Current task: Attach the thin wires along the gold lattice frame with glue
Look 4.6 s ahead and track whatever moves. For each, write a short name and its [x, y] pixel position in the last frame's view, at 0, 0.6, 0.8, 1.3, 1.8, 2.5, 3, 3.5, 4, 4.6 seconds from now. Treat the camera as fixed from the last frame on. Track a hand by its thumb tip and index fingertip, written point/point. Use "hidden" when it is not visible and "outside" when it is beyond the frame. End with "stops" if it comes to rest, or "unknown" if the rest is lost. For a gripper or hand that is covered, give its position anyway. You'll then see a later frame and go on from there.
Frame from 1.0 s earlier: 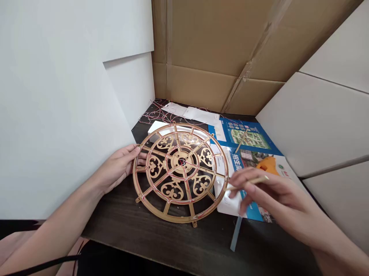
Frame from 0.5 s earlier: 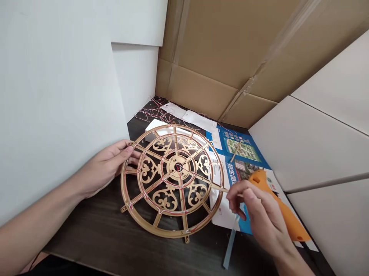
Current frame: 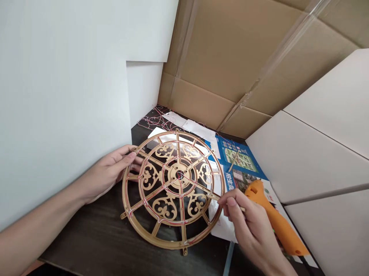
thin wooden stick: [226, 201] [219, 196] [225, 203] [216, 219] [212, 214] [207, 232] [208, 217] [204, 217] [203, 219] [204, 220]
right hand: [227, 199]/[221, 207] [220, 194]/[212, 197] [229, 200]/[223, 204] [217, 220]/[211, 223] [214, 209]/[208, 218] [205, 235]/[197, 234] [209, 222]/[200, 219] [210, 222]/[197, 220] [208, 223]/[194, 224] [206, 226]/[194, 224]

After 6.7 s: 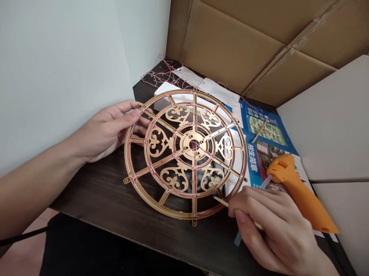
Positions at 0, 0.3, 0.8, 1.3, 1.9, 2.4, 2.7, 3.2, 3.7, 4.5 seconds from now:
round gold lattice frame: [194, 146] [193, 145] [193, 146] [193, 145] [193, 148] [188, 150] [186, 151] stops
thin wooden stick: [238, 212] [231, 202] [256, 225] [229, 207] outside [229, 230] [205, 208] [191, 203] [196, 200] [200, 198]
left hand: [147, 113]/[152, 115] [144, 114]/[152, 113] [141, 114]/[151, 114] [140, 114]/[148, 115] [141, 114]/[148, 116] [141, 113]/[144, 116] stops
right hand: [236, 206]/[232, 217] [237, 193]/[230, 212] [264, 217]/[263, 244] [231, 207]/[220, 213] outside unknown

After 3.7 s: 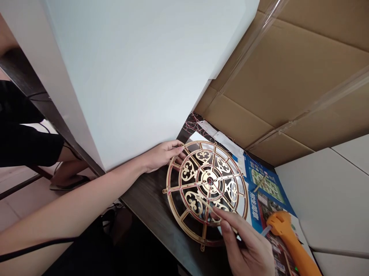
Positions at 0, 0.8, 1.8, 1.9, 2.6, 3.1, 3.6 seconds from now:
thin wooden stick: [219, 214] [223, 212] [218, 213] [218, 213] [214, 219] [220, 212] [212, 218]
right hand: [222, 220]/[213, 209] [227, 215]/[218, 212] [218, 213]/[210, 208] [220, 213]/[211, 208] [216, 218]/[207, 216] [226, 219]/[215, 216] [215, 221]/[206, 218]

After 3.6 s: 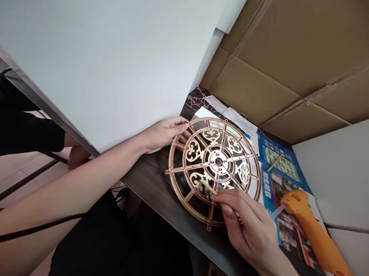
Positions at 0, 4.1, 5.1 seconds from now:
round gold lattice frame: [219, 163] [273, 127] [278, 128]
thin wooden stick: [221, 200] hidden [276, 186]
left hand: [188, 126]/[193, 129] [242, 138]/[233, 110] [241, 146]/[236, 129]

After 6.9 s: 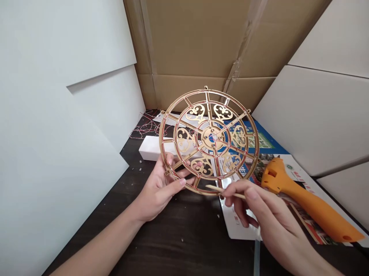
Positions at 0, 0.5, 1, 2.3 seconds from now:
round gold lattice frame: [212, 138] [214, 140] [214, 140] [197, 128]
thin wooden stick: [231, 193] [218, 197] hidden [213, 197]
left hand: [189, 179]/[174, 167] [190, 180]/[175, 169] [190, 180]/[175, 170] [184, 173]/[165, 172]
right hand: [242, 188]/[222, 200] [225, 189]/[206, 203] unknown

